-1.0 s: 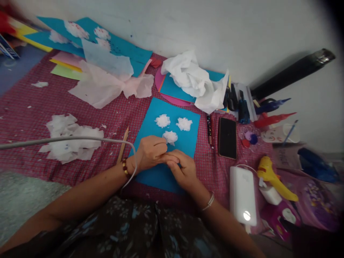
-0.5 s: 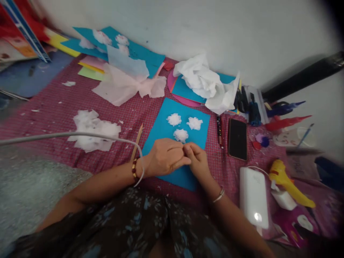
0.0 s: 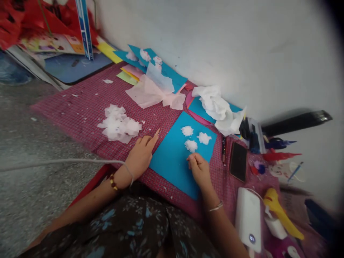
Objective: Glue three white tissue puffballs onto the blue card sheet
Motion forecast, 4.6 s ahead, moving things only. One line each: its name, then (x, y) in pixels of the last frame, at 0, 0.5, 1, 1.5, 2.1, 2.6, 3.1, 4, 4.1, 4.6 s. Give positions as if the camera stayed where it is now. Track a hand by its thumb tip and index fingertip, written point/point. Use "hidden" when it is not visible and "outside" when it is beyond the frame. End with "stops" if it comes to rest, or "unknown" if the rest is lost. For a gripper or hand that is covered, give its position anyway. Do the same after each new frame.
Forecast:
wooden pencil: (154, 137) (162, 139) (179, 150) (199, 163) (205, 168) (207, 160) (211, 156) (226, 163) (223, 163) (217, 160)
left hand: (151, 149)/(160, 133) (157, 145)/(155, 133) unknown

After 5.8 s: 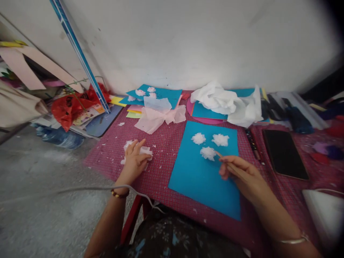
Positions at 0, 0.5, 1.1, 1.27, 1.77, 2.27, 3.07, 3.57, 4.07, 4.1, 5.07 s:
wooden pencil: (233, 166) (243, 159) (242, 160) (242, 159) (250, 160) (239, 162) (238, 163) (238, 164) (236, 165) (234, 165) (229, 166)
small white tissue square: hidden (155, 159) (205, 153) (203, 155) (212, 159) hidden hidden hidden hidden hidden hidden
left hand: (146, 157)/(150, 158) (154, 156)/(151, 159) (205, 150)/(202, 152) (203, 152)/(201, 154) (211, 156)/(212, 159) (206, 147)/(206, 144) (203, 152)/(203, 152) (146, 175)/(146, 173) (139, 170)/(143, 171) (140, 169)/(144, 171) (137, 174)/(138, 173)
right hand: (227, 163)/(220, 161) (245, 154)/(228, 156) (236, 153)/(226, 158) (235, 153)/(224, 157) (247, 153)/(236, 159) (232, 156)/(223, 161) unknown

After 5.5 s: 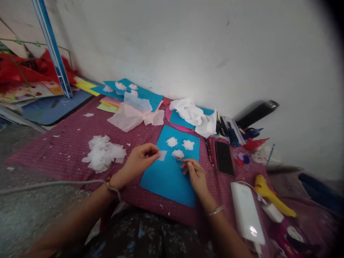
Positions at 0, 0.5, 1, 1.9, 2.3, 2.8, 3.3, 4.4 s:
wooden pencil: (190, 163) (195, 163) (194, 163) (191, 168) (182, 170) (182, 177) (194, 160) (199, 163)
small white tissue square: (162, 155) (171, 156) (176, 160) (177, 158) hidden hidden hidden hidden
left hand: (159, 154)/(158, 155) (171, 155)/(172, 157) (174, 158)/(174, 160) (175, 155)/(176, 156) (173, 148)/(173, 149) (174, 148)/(173, 150) (175, 146)/(171, 153) (172, 147)/(164, 155)
right hand: (189, 162)/(184, 162) (191, 160)/(186, 160) (192, 160)/(187, 160) (188, 165)/(183, 166) (180, 170)/(175, 171) (177, 173)/(177, 180) (198, 161)/(192, 168) (197, 159)/(193, 162)

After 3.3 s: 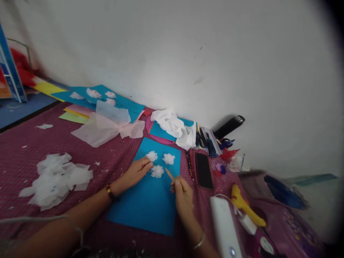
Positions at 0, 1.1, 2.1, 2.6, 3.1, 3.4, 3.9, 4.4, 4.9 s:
wooden pencil: (173, 179) (178, 181) (181, 182) (181, 175) (177, 175) (181, 173) (180, 174) (170, 178) (179, 179)
small white tissue piece: hidden hidden hidden hidden (12, 172) (117, 176) (148, 177) stops
left hand: (153, 163)/(149, 171) (149, 166)/(140, 176) (111, 223)/(96, 243) outside/(19, 188) (11, 181)/(15, 182) (119, 178)/(118, 170) (148, 176)/(145, 179) stops
right hand: (177, 181)/(171, 188) (176, 177)/(173, 180) (178, 178)/(173, 178) (179, 172)/(179, 173) (176, 172)/(176, 176) (184, 171)/(178, 172) (178, 173)/(172, 169) (169, 181)/(162, 177) (174, 176)/(168, 174)

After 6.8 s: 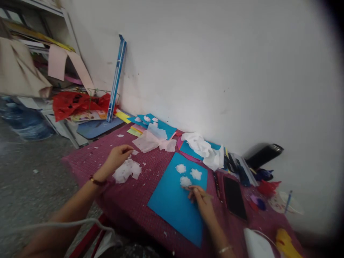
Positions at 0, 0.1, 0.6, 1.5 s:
left hand: (134, 152)/(135, 153) (124, 153)/(126, 153) (122, 132)/(119, 134) (100, 149)/(101, 148)

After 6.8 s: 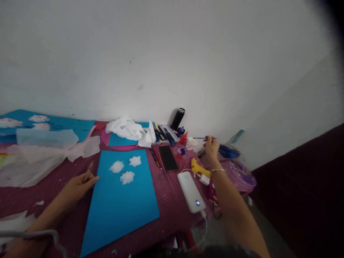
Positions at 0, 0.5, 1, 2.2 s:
thin blue paintbrush: (204, 138) (197, 144) (175, 155) (152, 159)
right hand: (210, 136)/(206, 137) (199, 140)/(197, 144) (189, 146)/(186, 150) (159, 159)/(158, 158)

